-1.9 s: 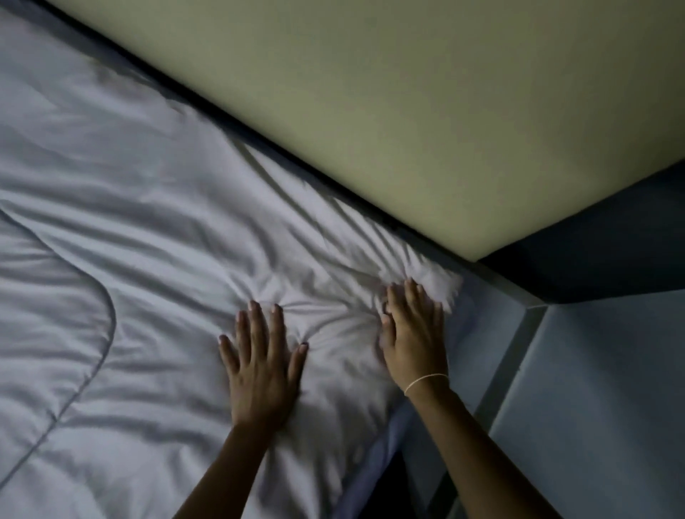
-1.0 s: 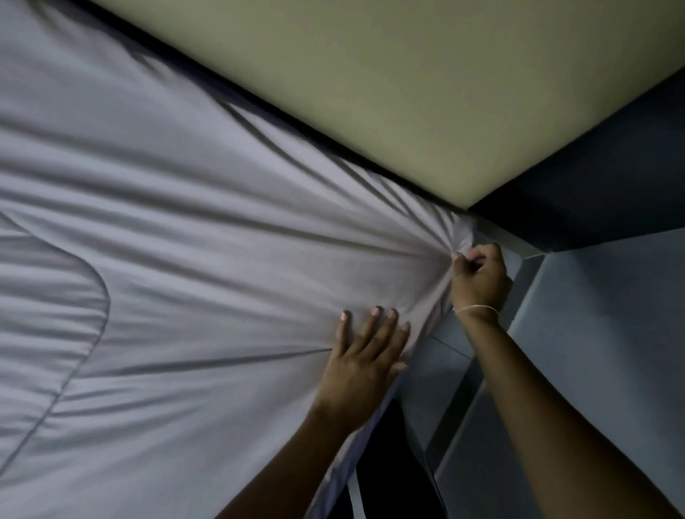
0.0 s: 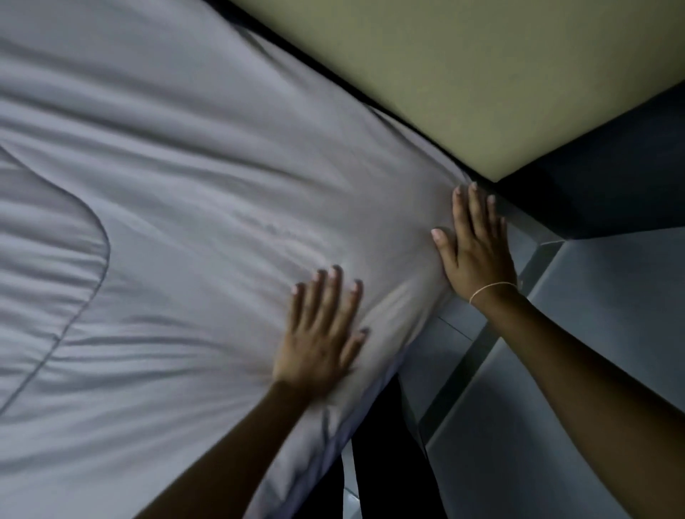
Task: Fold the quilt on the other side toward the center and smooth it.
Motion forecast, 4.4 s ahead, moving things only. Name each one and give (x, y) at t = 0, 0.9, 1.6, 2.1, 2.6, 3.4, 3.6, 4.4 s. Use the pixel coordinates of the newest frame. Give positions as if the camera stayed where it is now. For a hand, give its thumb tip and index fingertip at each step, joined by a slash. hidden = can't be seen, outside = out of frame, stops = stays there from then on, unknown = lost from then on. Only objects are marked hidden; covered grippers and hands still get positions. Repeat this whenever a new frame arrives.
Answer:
grey-beige quilt: (198, 246) (227, 239) (203, 227) (167, 266) (171, 284) (233, 245) (247, 228) (176, 259)
left hand: (360, 326)/(351, 281) (206, 106)/(167, 59) (377, 194)/(360, 148) (262, 268)/(245, 224) (314, 396)/(303, 348) (364, 217)/(349, 176) (366, 221)/(353, 180) (421, 353)/(433, 306)
right hand: (438, 230)/(460, 191) (290, 170)/(298, 134) (415, 223)/(453, 191) (441, 209)/(490, 180) (365, 275)/(389, 234) (489, 195)/(495, 202) (488, 204)/(483, 213) (455, 228)/(468, 199)

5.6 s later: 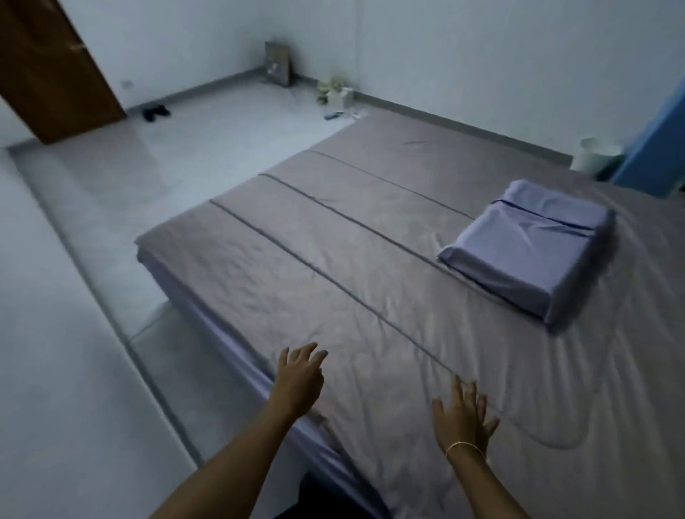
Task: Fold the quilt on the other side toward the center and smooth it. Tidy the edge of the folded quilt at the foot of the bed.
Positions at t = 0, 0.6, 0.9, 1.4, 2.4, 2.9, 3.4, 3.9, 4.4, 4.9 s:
grey-beige quilt: (449, 289) (449, 289) (449, 289) (449, 289) (449, 289) (449, 289) (449, 289) (274, 258) (263, 257) (270, 276)
left hand: (313, 392)/(322, 366) (210, 325)/(214, 305) (173, 297)/(176, 282) (128, 254)/(131, 241) (125, 179)/(134, 173) (144, 181)/(154, 176) (160, 182)/(168, 187) (159, 237)/(178, 237) (153, 236)/(161, 243) (212, 214)/(225, 212)
right hand: (436, 398)/(455, 378) (301, 321)/(316, 303) (253, 305)/(268, 289) (220, 264)/(233, 252) (180, 209)/(197, 207) (168, 214)/(185, 216) (143, 222)/(155, 229) (173, 259)/(179, 265) (159, 266)/(166, 270) (186, 246)/(193, 253)

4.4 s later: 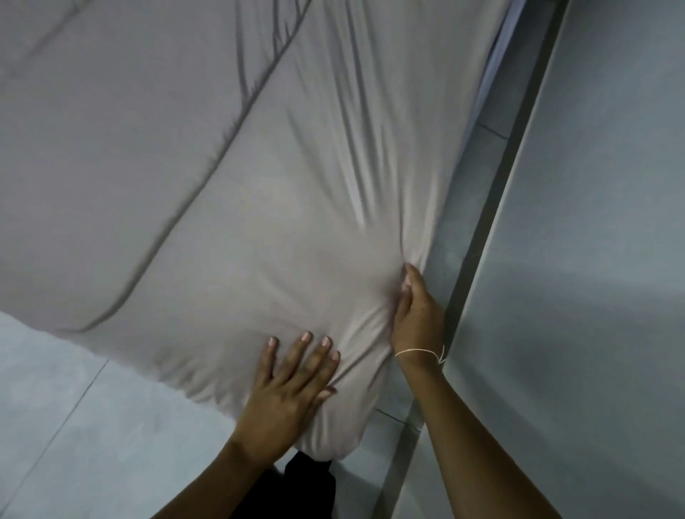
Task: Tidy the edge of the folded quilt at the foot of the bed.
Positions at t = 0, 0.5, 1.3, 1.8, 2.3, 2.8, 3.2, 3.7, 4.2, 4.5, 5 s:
grey-beige quilt: (246, 182) (251, 213) (234, 229) (216, 244) outside stops
left hand: (326, 383)/(333, 352) (188, 258)/(167, 224) (229, 364)/(217, 320) (189, 363)/(173, 321) (15, 396)/outside unknown
right hand: (405, 291)/(412, 264) (333, 259)/(348, 229) (366, 376)/(399, 350) (306, 327)/(329, 294) (257, 380)/(294, 321) unknown

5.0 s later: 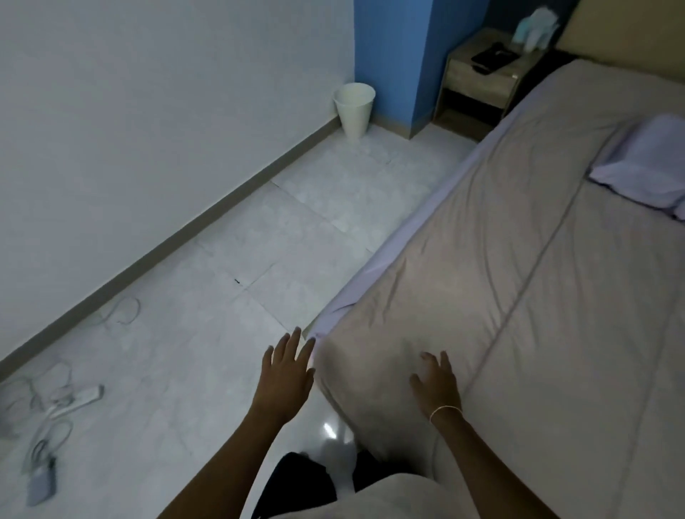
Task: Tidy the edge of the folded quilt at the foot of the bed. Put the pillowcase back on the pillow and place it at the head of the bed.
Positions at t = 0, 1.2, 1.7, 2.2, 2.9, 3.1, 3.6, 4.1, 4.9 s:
grey-beige quilt: (535, 300) (436, 335) (419, 339) (422, 348) (425, 355) (428, 349) (456, 338) (664, 363) (664, 363)
left hand: (311, 385)/(310, 345) (348, 317)/(345, 319) (364, 299)/(369, 287) (345, 345)/(363, 333) (398, 328)/(410, 315) (365, 348)/(379, 334) (342, 350)/(355, 341) (342, 281)/(356, 263) (363, 110)/(376, 97)
right hand: (414, 377)/(422, 355) (351, 351)/(376, 347) (384, 347)/(405, 341) (343, 376)/(361, 360) (422, 359)/(445, 359) (377, 370)/(401, 367) (359, 364)/(376, 370) (375, 313)/(399, 309) (386, 158)/(411, 161)

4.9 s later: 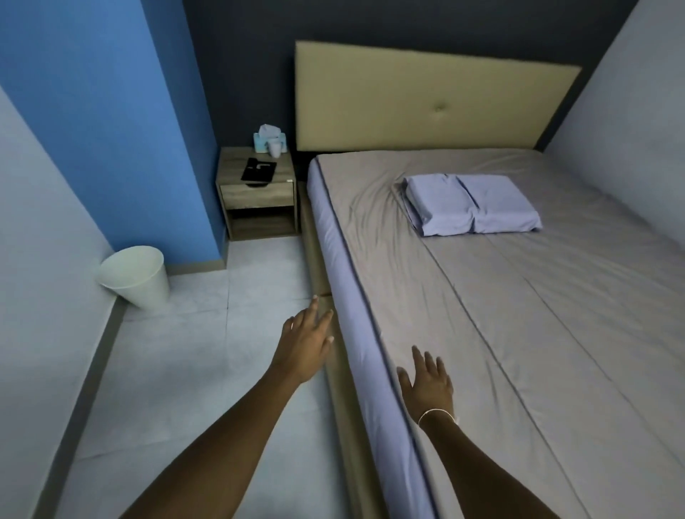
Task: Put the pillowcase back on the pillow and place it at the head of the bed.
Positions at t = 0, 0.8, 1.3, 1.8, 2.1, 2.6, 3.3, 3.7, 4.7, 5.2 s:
grey-beige quilt: (519, 294) (519, 294) (519, 294) (519, 294) (519, 294) (519, 294) (372, 205) (363, 206) (359, 206) (359, 213)
left hand: (331, 335)/(328, 309) (276, 215)/(276, 202) (279, 154)/(283, 145) (301, 146)/(307, 141) (300, 137)/(306, 133) (307, 147)/(316, 146) (314, 162)/(321, 167) (324, 160)/(331, 161) (331, 159)/(335, 155) (326, 164)/(330, 160)
right hand: (402, 367)/(418, 347) (344, 239)/(354, 232) (329, 183)/(341, 180) (332, 161)/(346, 160) (330, 149)/(340, 149) (331, 151)/(337, 153) (319, 172)/(319, 173) (320, 164)/(324, 167) (322, 167)/(328, 164) (328, 177)/(337, 175)

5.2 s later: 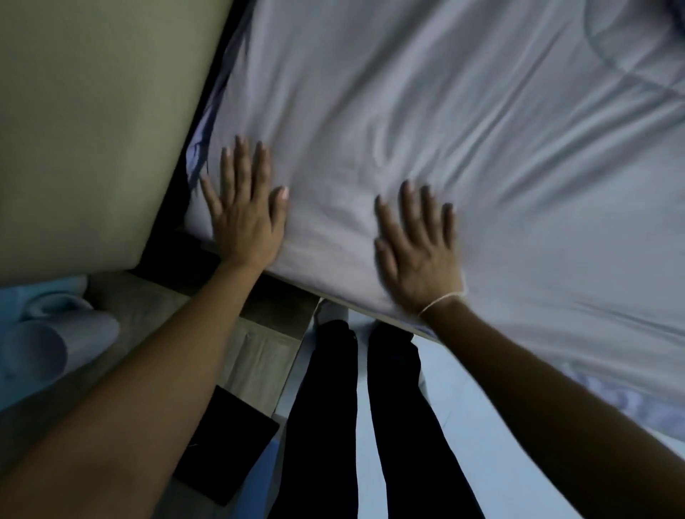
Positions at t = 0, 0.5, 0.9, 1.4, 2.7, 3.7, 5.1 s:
grey-beige quilt: (455, 171) (518, 141) outside stops
left hand: (280, 187)/(257, 149) (284, 262)/(256, 226) (418, 214)/(422, 126) unknown
right hand: (383, 240)/(388, 198) (371, 318)/(366, 278) outside outside outside outside outside

